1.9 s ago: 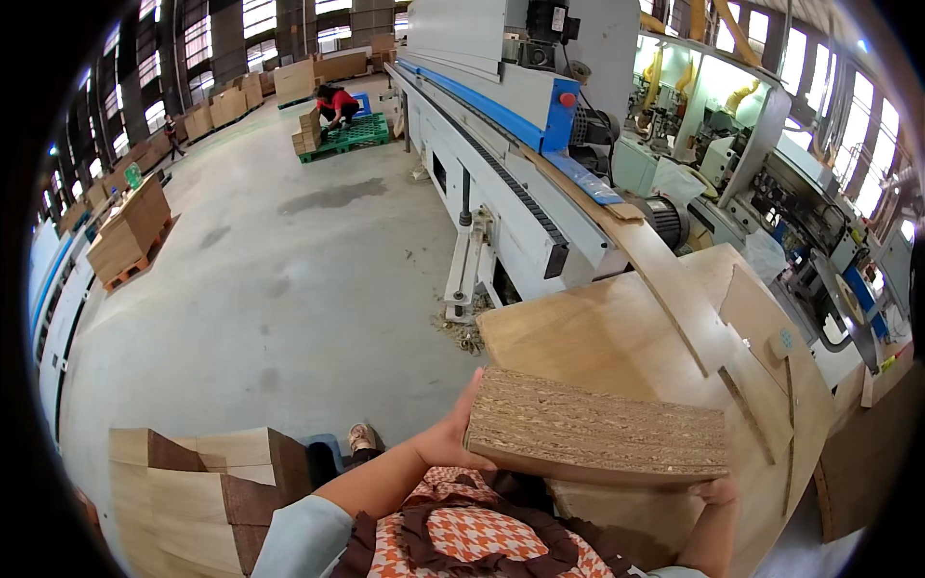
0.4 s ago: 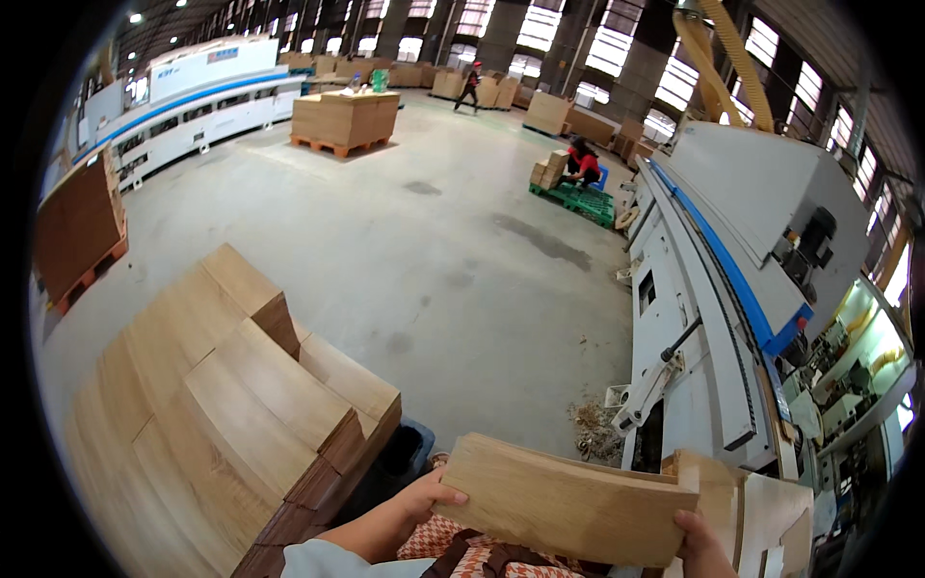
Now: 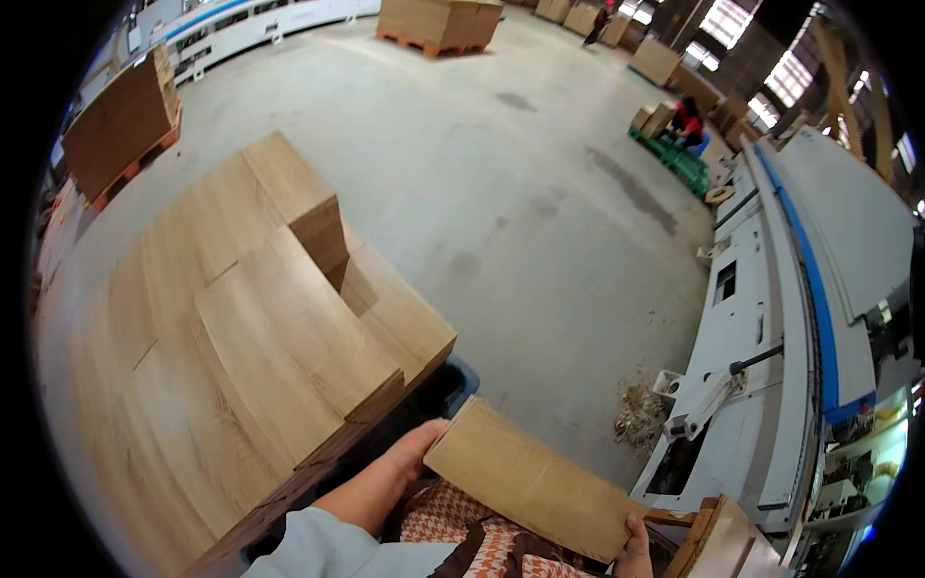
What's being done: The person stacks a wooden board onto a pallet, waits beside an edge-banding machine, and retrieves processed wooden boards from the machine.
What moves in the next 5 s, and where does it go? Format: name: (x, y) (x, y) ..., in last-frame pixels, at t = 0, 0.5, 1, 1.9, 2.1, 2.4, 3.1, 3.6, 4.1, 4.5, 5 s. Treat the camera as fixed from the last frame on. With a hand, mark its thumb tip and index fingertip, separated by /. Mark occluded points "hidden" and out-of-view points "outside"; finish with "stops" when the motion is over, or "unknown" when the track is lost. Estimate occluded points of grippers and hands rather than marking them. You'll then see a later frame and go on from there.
stack of wooden boards: (532, 481) (492, 402) (418, 351) (387, 320) (381, 317) (381, 317) (374, 321) (378, 318) (396, 312) stops
left hand: (439, 420)/(461, 430) (423, 404)/(434, 390) (436, 407)/(437, 391) (425, 385)/(429, 378) (440, 408)/(445, 396) (319, 390)/(304, 353) (304, 387)/(278, 344) (302, 380)/(277, 335) (302, 369)/(282, 331) (297, 346)/(284, 328) (555, 520)/(558, 501)
right hand: (629, 518)/(618, 507) (581, 454)/(570, 446) (489, 404)/(485, 399) (421, 362)/(422, 369) (446, 325)/(456, 330) (398, 299)/(414, 295) (362, 303)/(374, 285) (375, 317)/(396, 300) (494, 399)/(516, 378) (573, 562)/(582, 533) outside

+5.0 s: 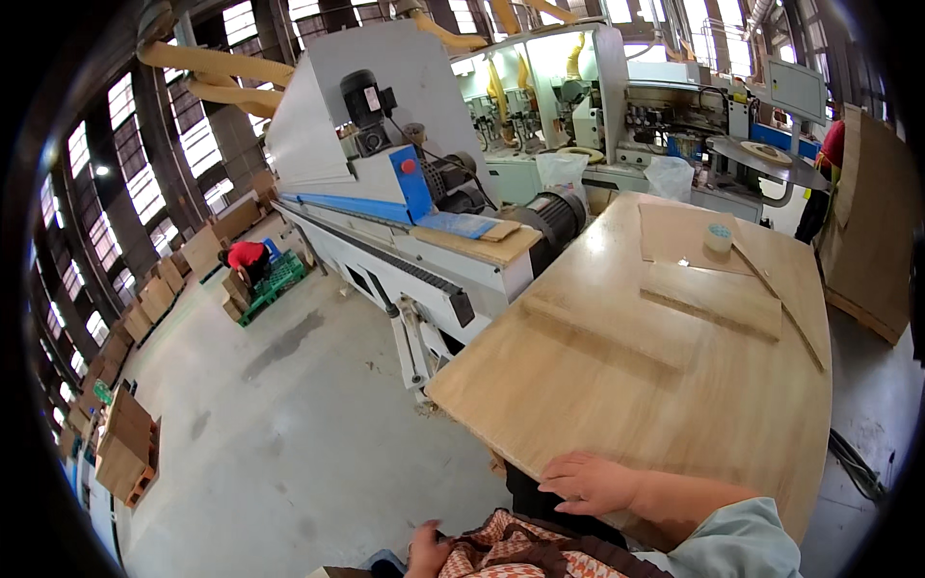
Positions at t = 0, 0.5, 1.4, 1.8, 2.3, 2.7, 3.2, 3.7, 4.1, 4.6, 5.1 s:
light wooden board: (462, 243) (462, 243) (462, 243) (467, 244) (527, 266) (607, 294) (615, 324) (619, 326) (592, 360) (527, 392) (535, 402)
light wooden board: (610, 321) (610, 321) (610, 321) (610, 321) (610, 321) (610, 321) (610, 321) (612, 340) (584, 369) (527, 398) (542, 410)
left hand: (454, 537)/(444, 528) (490, 544)/(489, 538) (473, 541)/(474, 539) (462, 542)/(464, 540) (463, 546)/(464, 544) (478, 547)/(480, 546) (473, 560)/(474, 551) (460, 534)/(466, 531) (535, 428)/(519, 396) (471, 438)/(463, 413) (483, 460)/(472, 441)
right hand: (564, 506)/(549, 486) (567, 508)/(549, 487) (531, 259)/(533, 268) (519, 254)/(522, 264) (597, 287)/(592, 287) (698, 335)/(694, 330) (693, 345)/(712, 319) (661, 349)/(681, 334) (617, 404)/(638, 394) (546, 495)/(547, 468) (613, 310)/(619, 296)

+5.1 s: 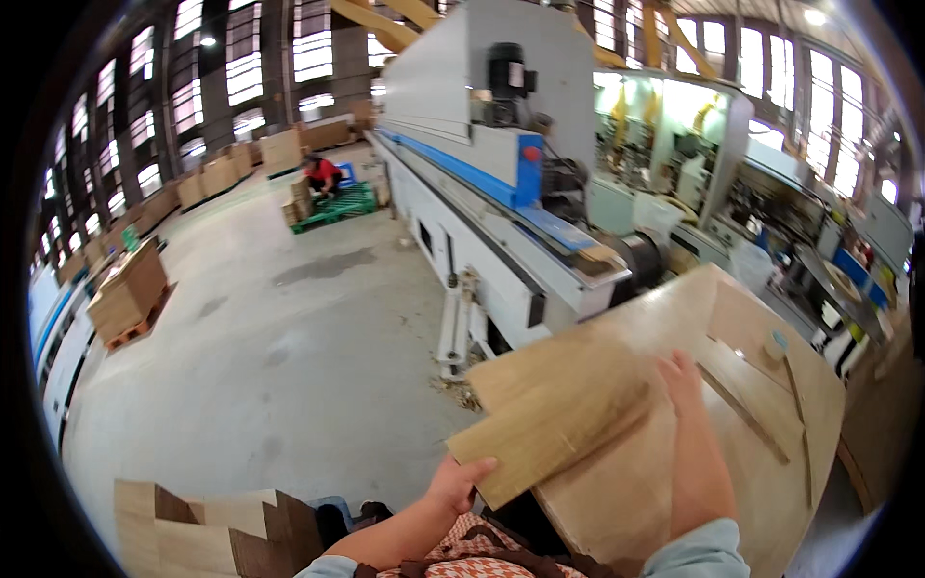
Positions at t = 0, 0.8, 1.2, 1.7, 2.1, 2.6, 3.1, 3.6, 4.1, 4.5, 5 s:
light wooden board: (556, 423) (576, 424) (537, 439) (372, 486) (302, 497) (272, 515) (226, 525) stops
light wooden board: (561, 433) (568, 413) (520, 428) (361, 493) (297, 501) (260, 515) (222, 523) (214, 515) hidden hidden hidden
left hand: (488, 461)/(483, 438) (493, 457)/(483, 422) (445, 462)/(440, 434) (315, 513)/(329, 504) (276, 530)/(282, 521) (303, 546)/(308, 543) (223, 576)/(195, 561) (226, 575)/(197, 560) (220, 576)/(194, 560) (260, 538)/(234, 522) (430, 551)/(432, 545)
right hand: (659, 363)/(668, 352) (664, 432)/(665, 399) (643, 444)/(646, 413) (486, 455)/(488, 437) (388, 479)/(391, 468) (331, 503)/(335, 496) (279, 533)/(287, 533) (265, 537)/(290, 541) (349, 521)/(358, 504) (511, 557)/(494, 528) (488, 555)/(480, 535)

